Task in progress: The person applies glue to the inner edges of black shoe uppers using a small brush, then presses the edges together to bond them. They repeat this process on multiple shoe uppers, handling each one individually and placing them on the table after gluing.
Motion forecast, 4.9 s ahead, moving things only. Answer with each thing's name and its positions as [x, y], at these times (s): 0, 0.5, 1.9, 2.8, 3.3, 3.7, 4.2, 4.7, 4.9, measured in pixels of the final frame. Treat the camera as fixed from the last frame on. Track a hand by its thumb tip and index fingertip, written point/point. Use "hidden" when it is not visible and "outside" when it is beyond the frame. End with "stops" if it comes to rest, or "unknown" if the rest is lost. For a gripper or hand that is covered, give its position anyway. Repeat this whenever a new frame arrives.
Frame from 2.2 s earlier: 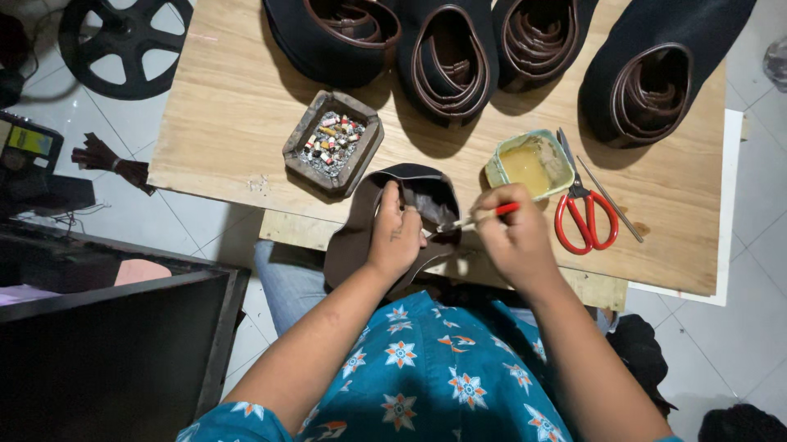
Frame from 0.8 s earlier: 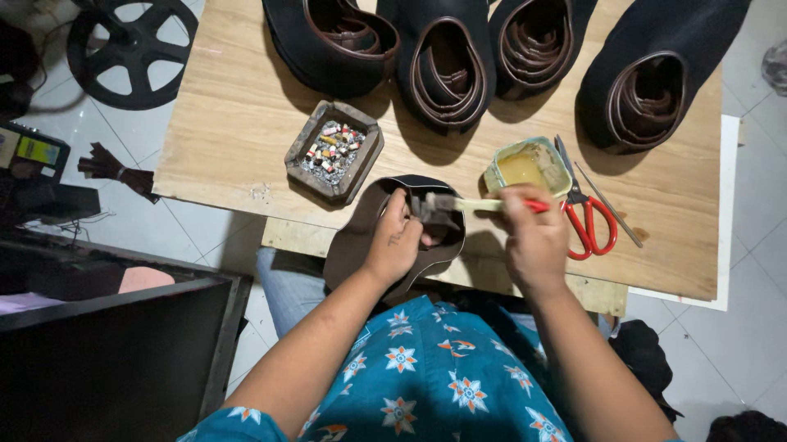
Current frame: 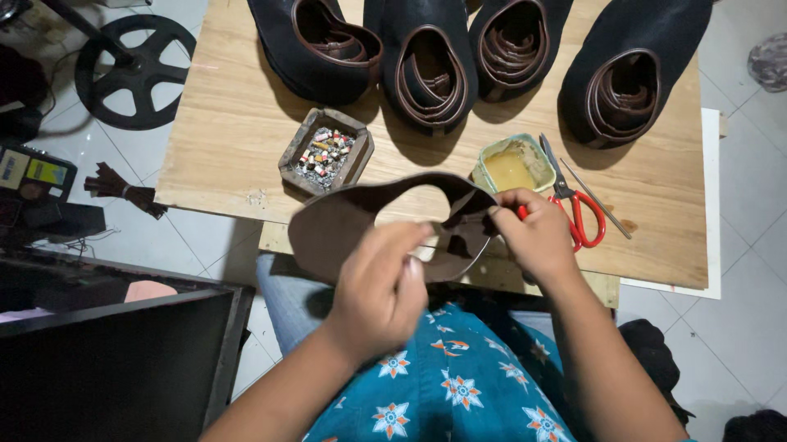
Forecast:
small glue brush with red-tipped handle: [521, 212] [491, 235] [447, 209] [451, 221] [458, 228] [530, 175] [455, 216] [423, 213] [424, 210]
black shoe upper with brown lining: [387, 227] [372, 160] [434, 138] [441, 138] [435, 143] [403, 130] [395, 124] [404, 137] [404, 138]
left hand: [414, 270]/[426, 237] [440, 238]/[403, 202] [410, 197]/[387, 182] [415, 189]/[384, 178] [414, 194]/[380, 181] [397, 189]/[382, 183] [391, 191]/[382, 179] [376, 186]/[394, 182] [373, 185]/[396, 185]
right hand: [492, 208]/[490, 203] [461, 227]/[466, 210] [444, 217]/[445, 204] [447, 228]/[452, 216] [460, 231]/[462, 226] [526, 175]/[533, 164] [461, 228]/[462, 214] [431, 220]/[422, 210] [431, 217]/[424, 208]

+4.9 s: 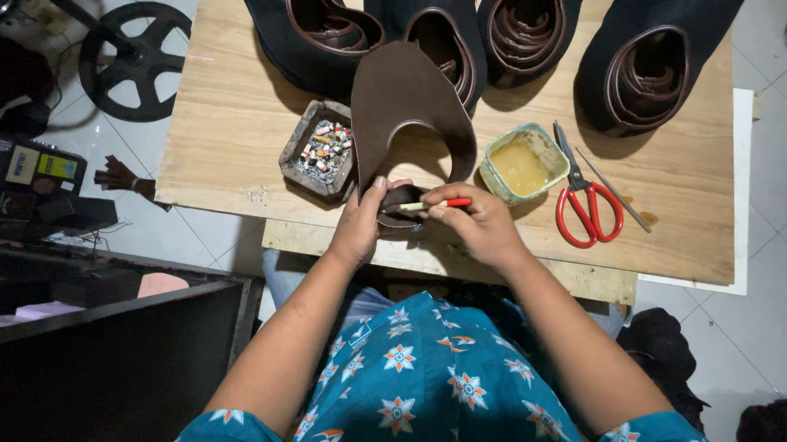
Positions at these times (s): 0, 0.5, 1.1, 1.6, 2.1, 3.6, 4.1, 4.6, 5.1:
small glue brush with red-tipped handle: [430, 205] [429, 221] [442, 206] [451, 226] [572, 178] [422, 217] [413, 221] [416, 221] [441, 216]
black shoe upper with brown lining: [409, 129] [418, 136] [407, 130] [420, 137] [413, 135] [413, 130] [400, 128] [390, 129] [399, 130]
left hand: [378, 179]/[401, 178] [381, 180]/[398, 178] [395, 199]/[396, 191] [395, 197]/[402, 184] [395, 197]/[388, 176] [382, 192]/[391, 177] [376, 187]/[397, 182] [363, 183]/[401, 182] [379, 186]/[394, 180]
right hand: [438, 212]/[431, 203] [434, 229]/[429, 221] [450, 208]/[447, 200] [455, 229]/[453, 223] [584, 173]/[588, 169] [425, 227]/[425, 215] [413, 231]/[410, 220] [427, 230]/[421, 222] [447, 223]/[449, 215]

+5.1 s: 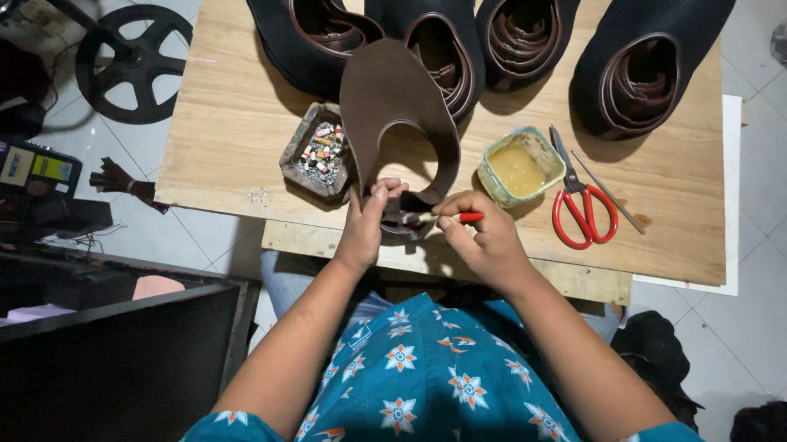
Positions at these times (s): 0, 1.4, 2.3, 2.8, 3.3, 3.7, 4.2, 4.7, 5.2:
small glue brush with red-tipped handle: [440, 217] [443, 230] [438, 209] [472, 208] [435, 204] [462, 223] [443, 235] [441, 223] [462, 238]
black shoe upper with brown lining: [398, 133] [430, 131] [437, 135] [430, 135] [421, 128] [410, 133] [427, 162] [417, 151] [397, 182]
left hand: [379, 188]/[393, 182] [408, 196]/[377, 187] [404, 204]/[381, 188] [400, 198]/[379, 187] [392, 188]/[376, 189] [386, 190]/[371, 193] [388, 204]/[370, 199] [397, 209]/[386, 202] [378, 220]/[388, 201]
right hand: [446, 224]/[448, 216] [442, 240]/[446, 227] [443, 224]/[442, 210] [476, 214]/[477, 200] [453, 234]/[442, 215] [463, 232]/[466, 218] [448, 236]/[446, 231] [444, 239]/[443, 225] [466, 248]/[465, 234]

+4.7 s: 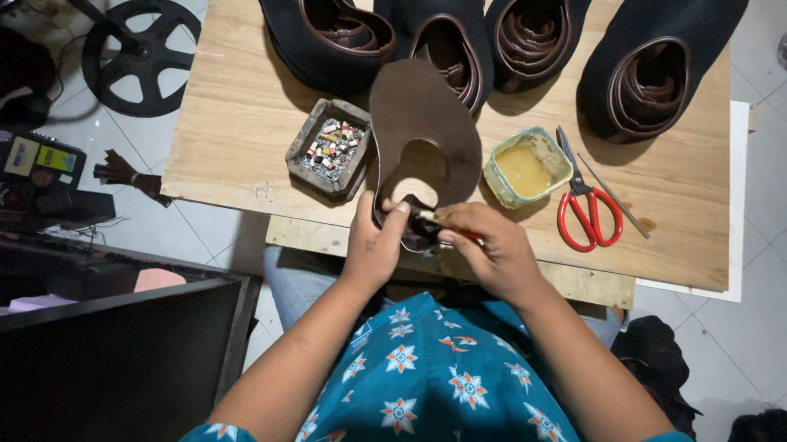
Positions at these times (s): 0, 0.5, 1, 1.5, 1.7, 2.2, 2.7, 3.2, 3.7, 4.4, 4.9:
small glue brush with red-tipped handle: [445, 222] [466, 238] [604, 246] [512, 293] [594, 291] outside outside outside [588, 249] [532, 256] [532, 253]
black shoe upper with brown lining: [422, 150] [401, 181] [397, 182] [441, 183] [476, 187] outside outside outside stops
left hand: [401, 207]/[390, 200] [383, 218]/[392, 199] [376, 231]/[388, 212] [392, 219]/[424, 213] [405, 231]/[442, 222] [420, 212]/[404, 218] [434, 226]/[411, 223] [431, 221]/[411, 221] [410, 211]/[402, 208] [414, 198]/[399, 204] [433, 197]/[417, 185]
right hand: [448, 239]/[447, 225] [470, 248]/[469, 234] [592, 242]/[585, 217] [498, 283]/[488, 266] [551, 262]/[553, 248] outside outside outside [664, 225]/[615, 226] [594, 239]/[550, 240] [594, 238]/[551, 240]

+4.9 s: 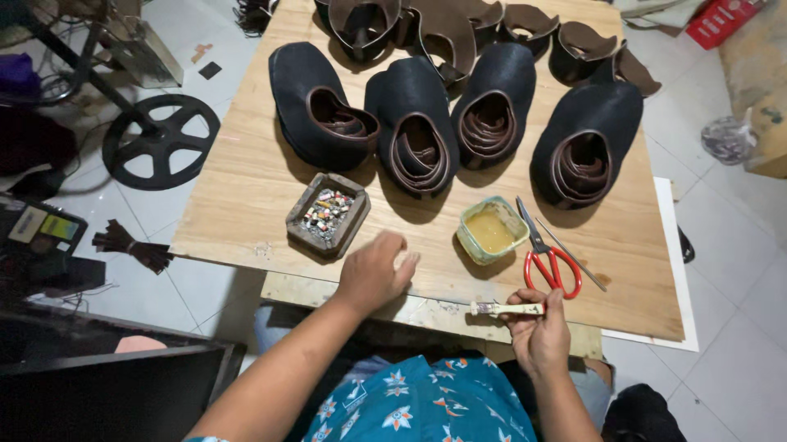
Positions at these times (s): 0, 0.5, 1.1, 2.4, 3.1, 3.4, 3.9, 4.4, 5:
small glue brush with red-tipped handle: [509, 308] [507, 309] [506, 310] [504, 309] [509, 312] [515, 298] [454, 329] [515, 296] [486, 291]
stack of nested black shoe uppers: [318, 110] [318, 108] [271, 117] [230, 169] stops
black shoe upper with brown lining: hidden hidden hidden [222, 158] [174, 230] [281, 376] [301, 367] [382, 347] [376, 297]
left hand: [414, 253]/[399, 243] [367, 166]/[331, 117] [301, 164]/[272, 146] [247, 183]/[234, 181] [216, 289]/[200, 283] [311, 318]/[312, 301] [386, 343]/[400, 332] [323, 304]/[328, 296] [450, 292]/[447, 286]
right hand: [562, 292]/[525, 295] [557, 291]/[521, 294] [555, 290]/[521, 295] [555, 291]/[521, 295] [561, 293]/[527, 299] [510, 294]/[495, 290] [426, 339]/[425, 328] [489, 293]/[484, 299] [465, 288]/[467, 291]

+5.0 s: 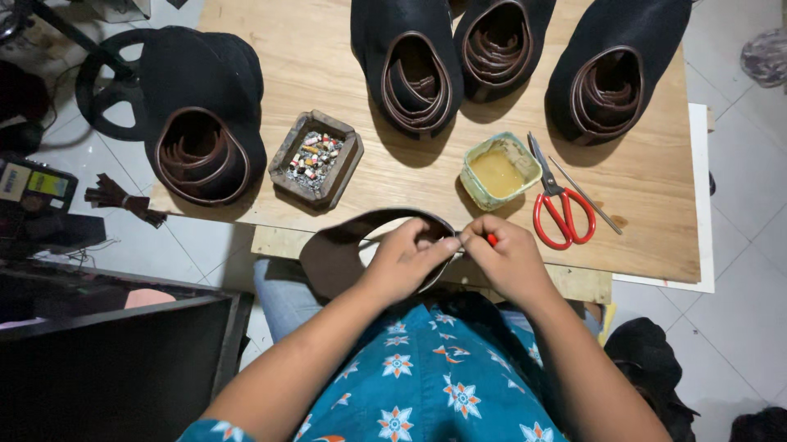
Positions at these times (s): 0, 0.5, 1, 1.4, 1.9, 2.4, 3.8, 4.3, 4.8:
small glue brush with red-tipped handle: [491, 239] [468, 208] [463, 178] [526, 158] [525, 161] [450, 198] [454, 211] [526, 163] [496, 208]
black shoe upper with brown lining: [375, 249] [387, 249] [393, 237] [382, 237] [384, 239] [384, 240] [393, 237] [385, 242] [383, 240]
left hand: [452, 242]/[449, 235] [425, 227]/[427, 226] [421, 223]/[407, 258] [412, 209]/[400, 209] [405, 218]/[404, 205] [409, 220]/[409, 205] [418, 231]/[416, 230] [414, 228]/[418, 209] [411, 225]/[419, 204]
right hand: [469, 237]/[471, 240] [452, 208]/[458, 206] [454, 179]/[465, 177] [521, 140]/[517, 125] [522, 165]/[527, 152] [457, 202]/[458, 190] [453, 205]/[465, 199] [522, 165]/[529, 159] [507, 202]/[504, 194]

